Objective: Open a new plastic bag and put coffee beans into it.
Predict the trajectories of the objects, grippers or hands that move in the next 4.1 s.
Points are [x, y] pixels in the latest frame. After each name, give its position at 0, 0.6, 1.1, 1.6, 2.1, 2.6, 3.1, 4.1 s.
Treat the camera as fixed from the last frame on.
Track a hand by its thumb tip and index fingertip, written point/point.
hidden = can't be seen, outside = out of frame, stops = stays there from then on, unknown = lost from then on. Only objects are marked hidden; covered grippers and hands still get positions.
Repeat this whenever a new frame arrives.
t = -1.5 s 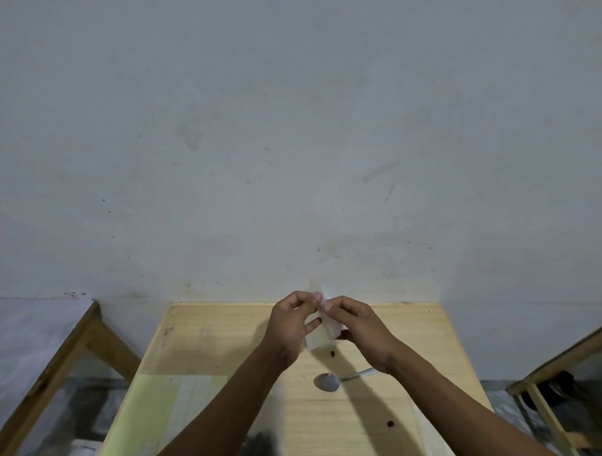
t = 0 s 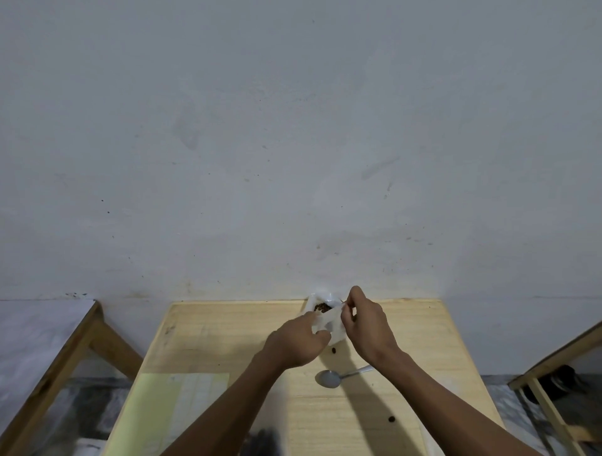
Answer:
clear zip plastic bag: [327, 325] [327, 322] [274, 335] [282, 349] [321, 347] [329, 346] [333, 344] [310, 323]
metal spoon: [343, 376] [343, 376] [342, 374] [336, 366] [338, 301] [344, 304] [352, 325] [343, 297]
left hand: [325, 329]/[318, 315] [326, 341]/[312, 310] [280, 351]/[259, 328] [287, 358]/[273, 336] [320, 360]/[316, 331] [320, 360]/[319, 335] [323, 357]/[319, 331] [310, 342]/[299, 316]
right hand: [348, 308]/[353, 314] [351, 311]/[357, 311] [357, 372]/[354, 368] [362, 361]/[356, 361] [363, 305]/[359, 302] [368, 306]/[361, 305] [357, 329]/[348, 331] [358, 286]/[351, 290]

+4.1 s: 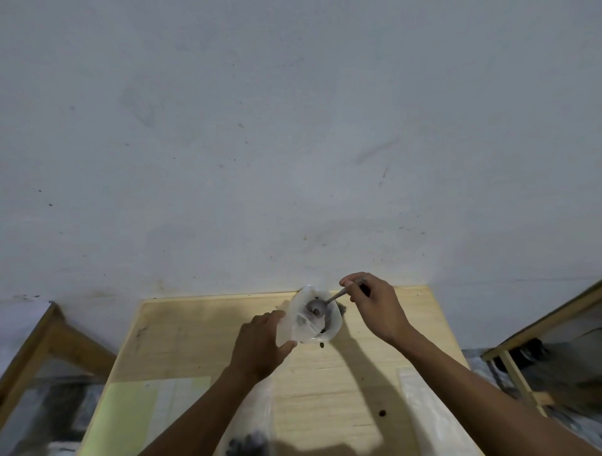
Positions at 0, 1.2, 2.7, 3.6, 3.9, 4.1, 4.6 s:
clear zip plastic bag: [297, 321] [320, 331] [296, 324] [260, 336] [266, 351] [271, 356] [281, 351]
metal spoon: [334, 297] [335, 304] [346, 299] [362, 319] [352, 361] [346, 371] [341, 379]
left hand: [297, 341]/[285, 313] [316, 351]/[311, 322] [294, 346]/[281, 318] [268, 352]/[245, 331] [273, 364]/[250, 340] [278, 370]/[255, 345] [289, 365]/[267, 337]
right hand: [349, 282]/[342, 287] [355, 308]/[348, 304] [375, 291]/[365, 290] [389, 309]/[383, 309] [379, 348]/[372, 354] [372, 358]/[366, 362] [357, 336]/[359, 339]

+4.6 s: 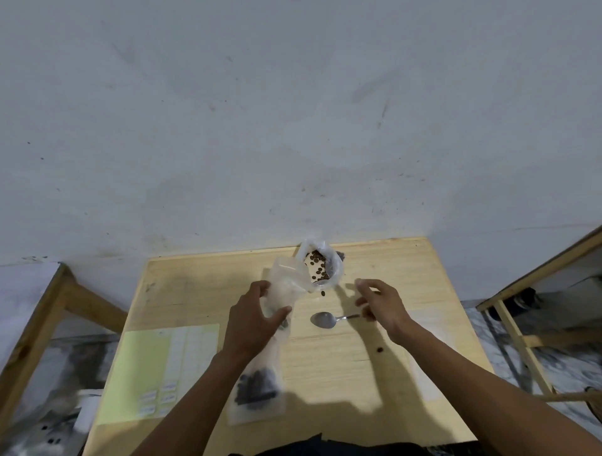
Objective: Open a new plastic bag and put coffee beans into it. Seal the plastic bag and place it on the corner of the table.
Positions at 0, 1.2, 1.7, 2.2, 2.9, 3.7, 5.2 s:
clear zip plastic bag: [283, 293] [304, 274] [298, 275] [281, 290] [260, 364] [263, 378] [263, 378]
clear zip plastic bag: [434, 353] [434, 353] [434, 353] [434, 353] [434, 353] [434, 353] [360, 261]
left hand: [292, 308]/[269, 283] [293, 255]/[289, 262] [283, 249]/[278, 258] [253, 260]/[251, 269] [241, 373]/[227, 349] [283, 327]/[279, 318] [356, 240]/[363, 250]
right hand: [356, 281]/[358, 284] [311, 258]/[315, 257] [297, 245]/[303, 247] [293, 262]/[307, 266] [278, 373]/[272, 337] [337, 324]/[343, 301] [393, 286]/[376, 260]

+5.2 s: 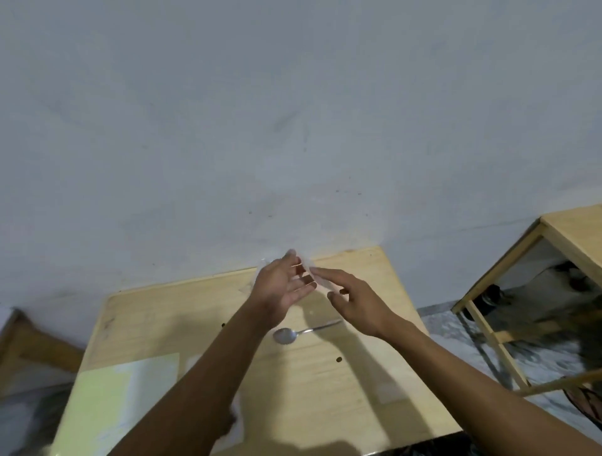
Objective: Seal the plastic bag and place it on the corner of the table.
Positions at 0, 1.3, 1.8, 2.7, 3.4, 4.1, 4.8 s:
clear zip plastic bag: [306, 275] [249, 296] [251, 287] [239, 307] [263, 297] [273, 300] [275, 300]
metal spoon: [304, 332] [304, 332] [304, 332] [298, 332] [298, 279] [299, 267] [303, 269]
left hand: [294, 255]/[304, 264] [256, 302]/[248, 313] [257, 289]/[250, 283] [245, 323]/[231, 300] [267, 311]/[266, 287] [268, 319]/[265, 298] [269, 316]/[267, 296]
right hand: [332, 294]/[314, 271] [280, 268]/[283, 276] [280, 258]/[284, 267] [307, 326]/[307, 326] [318, 285]/[306, 281] [314, 276]/[304, 267] [322, 270]/[313, 267]

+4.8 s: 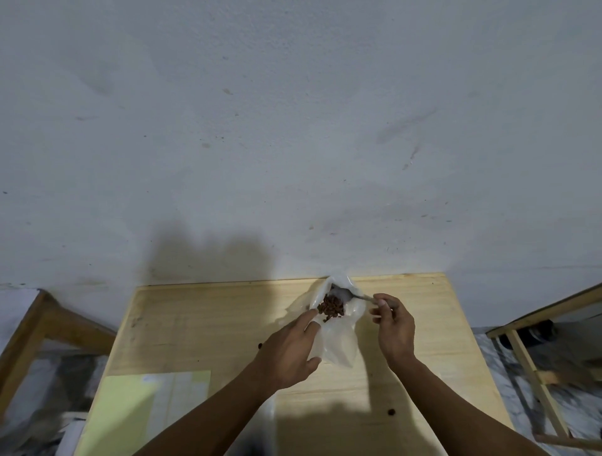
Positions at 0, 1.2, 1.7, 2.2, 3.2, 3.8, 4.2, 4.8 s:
clear zip plastic bag: [332, 341] [314, 314] [309, 318] [306, 319] [320, 331] [313, 331] [303, 314] [277, 329]
metal spoon: [358, 296] [371, 297] [361, 308] [367, 295] [342, 314] [345, 305] [368, 292] [365, 294]
left hand: [320, 354]/[317, 326] [310, 337]/[296, 308] [305, 339]/[293, 308] [304, 336]/[294, 301] [312, 345]/[309, 319] [303, 348]/[303, 323] [299, 343]/[283, 311] [279, 350]/[258, 324]
right hand: [383, 303]/[373, 298] [399, 280]/[389, 284] [389, 293]/[377, 293] [388, 286]/[380, 285] [353, 317]/[344, 316] [366, 309]/[357, 303] [393, 279]/[382, 280] [385, 279]/[375, 277]

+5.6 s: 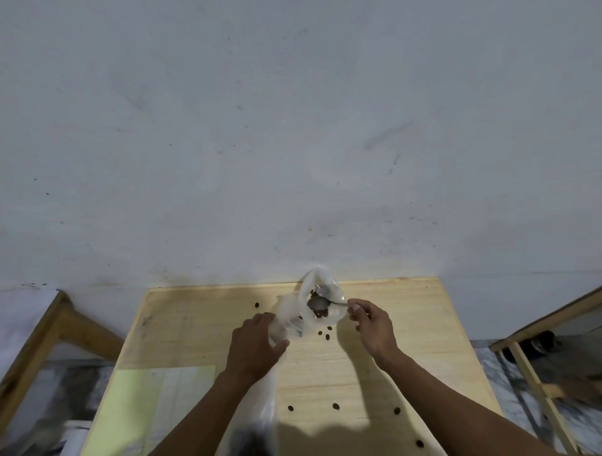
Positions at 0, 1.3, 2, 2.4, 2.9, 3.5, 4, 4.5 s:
clear zip plastic bag: [290, 320] [275, 320] [295, 343] [324, 331] [319, 325] [316, 337] [308, 323] [290, 319]
metal spoon: [338, 304] [365, 315] [365, 383] stops
left hand: [289, 338]/[274, 315] [282, 340]/[264, 324] [305, 358]/[283, 335] [299, 339]/[305, 310] [289, 334]/[290, 329] [307, 306]/[307, 312] [287, 298]/[285, 306] [255, 287]/[258, 295]
right hand: [356, 307]/[346, 303] [397, 309]/[387, 307] [376, 346]/[377, 339] [352, 315]/[348, 324] [359, 302]/[358, 311] [323, 314]/[327, 315] [317, 300]/[326, 302] [318, 317]/[315, 317]

